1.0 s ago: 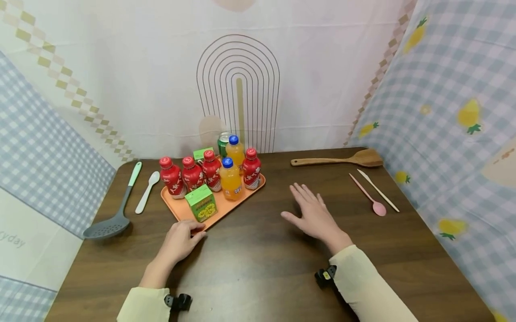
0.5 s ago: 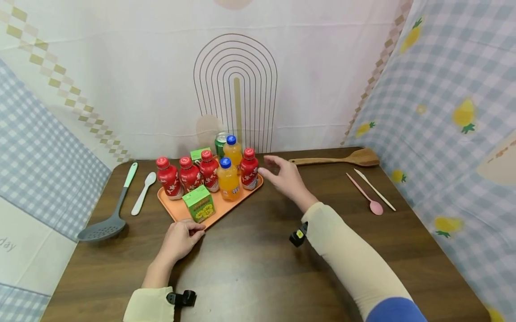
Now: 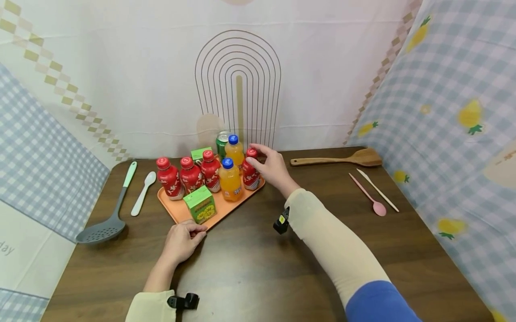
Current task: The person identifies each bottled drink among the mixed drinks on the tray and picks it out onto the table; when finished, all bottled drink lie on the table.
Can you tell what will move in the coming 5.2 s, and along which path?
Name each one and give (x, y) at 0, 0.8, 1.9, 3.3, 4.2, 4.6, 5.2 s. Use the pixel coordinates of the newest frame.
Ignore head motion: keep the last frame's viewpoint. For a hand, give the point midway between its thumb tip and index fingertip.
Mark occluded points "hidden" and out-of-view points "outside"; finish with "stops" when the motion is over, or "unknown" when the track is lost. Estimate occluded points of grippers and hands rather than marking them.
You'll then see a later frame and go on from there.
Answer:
red drink bottle: (251, 172) (251, 172) (311, 177) (314, 177) (314, 179) (310, 183) (310, 183)
right hand: (250, 152) (251, 154) (315, 157) (320, 159) (321, 158) (310, 150) (249, 155)

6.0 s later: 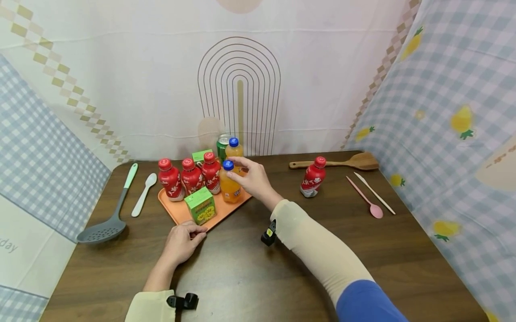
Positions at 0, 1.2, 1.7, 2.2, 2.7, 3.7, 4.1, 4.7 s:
orange soda bottle with blue cap: (230, 183) (240, 182) (282, 174) (293, 176) (293, 181) stops
right hand: (230, 166) (243, 162) (288, 155) (300, 158) (299, 163) stops

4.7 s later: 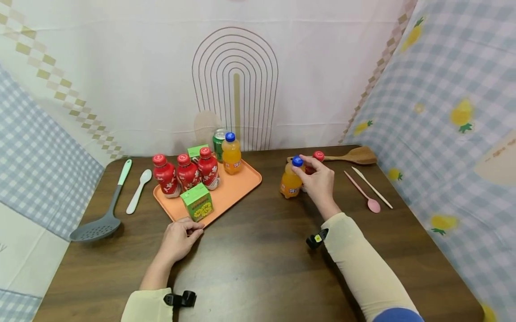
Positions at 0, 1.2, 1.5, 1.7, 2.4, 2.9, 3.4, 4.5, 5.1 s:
right hand: (298, 161) (298, 161) (298, 161) (297, 161) (297, 161) (299, 148) (272, 139) (204, 153) (206, 153)

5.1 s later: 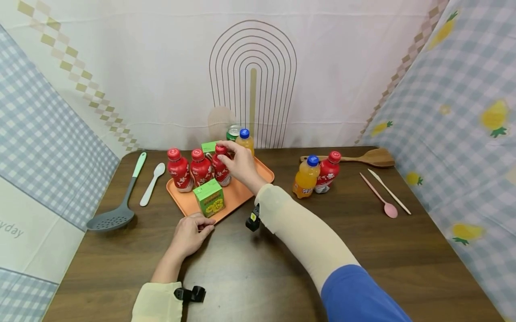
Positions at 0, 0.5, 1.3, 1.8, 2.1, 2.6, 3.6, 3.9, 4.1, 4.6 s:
red drink bottle: (222, 167) (237, 176) (304, 201) (337, 195) stops
right hand: (220, 149) (237, 157) (312, 184) (347, 178) stops

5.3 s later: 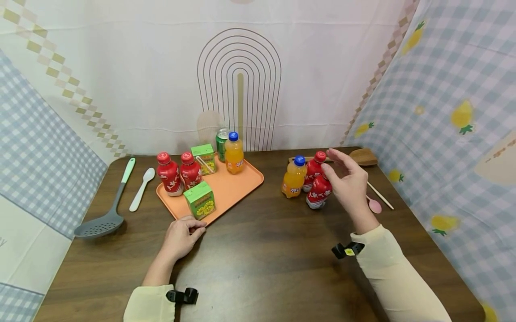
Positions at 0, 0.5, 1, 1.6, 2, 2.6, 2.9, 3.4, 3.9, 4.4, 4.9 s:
orange soda bottle with blue cap: (235, 153) (235, 153) (235, 153) (234, 154) (233, 155) (234, 158) (234, 162) (236, 166) (236, 167) (240, 169) (275, 188)
right hand: (327, 158) (277, 147) (247, 140) (234, 136) (231, 136) (231, 139) (232, 142) (233, 147) (234, 147) (240, 149) (279, 166)

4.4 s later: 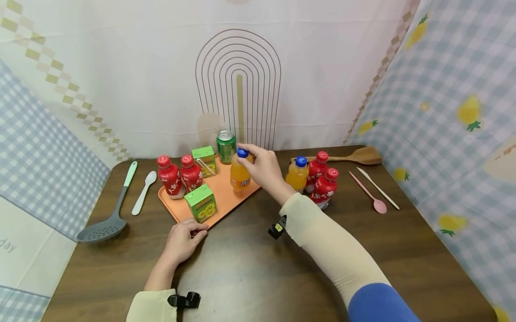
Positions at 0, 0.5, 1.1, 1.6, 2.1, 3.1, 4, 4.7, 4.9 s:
orange soda bottle with blue cap: (240, 171) (275, 190) (328, 205) (335, 207) stops
right hand: (240, 151) (280, 168) (337, 184) (344, 189) (341, 193) (342, 192) (343, 182) (286, 179) (261, 176)

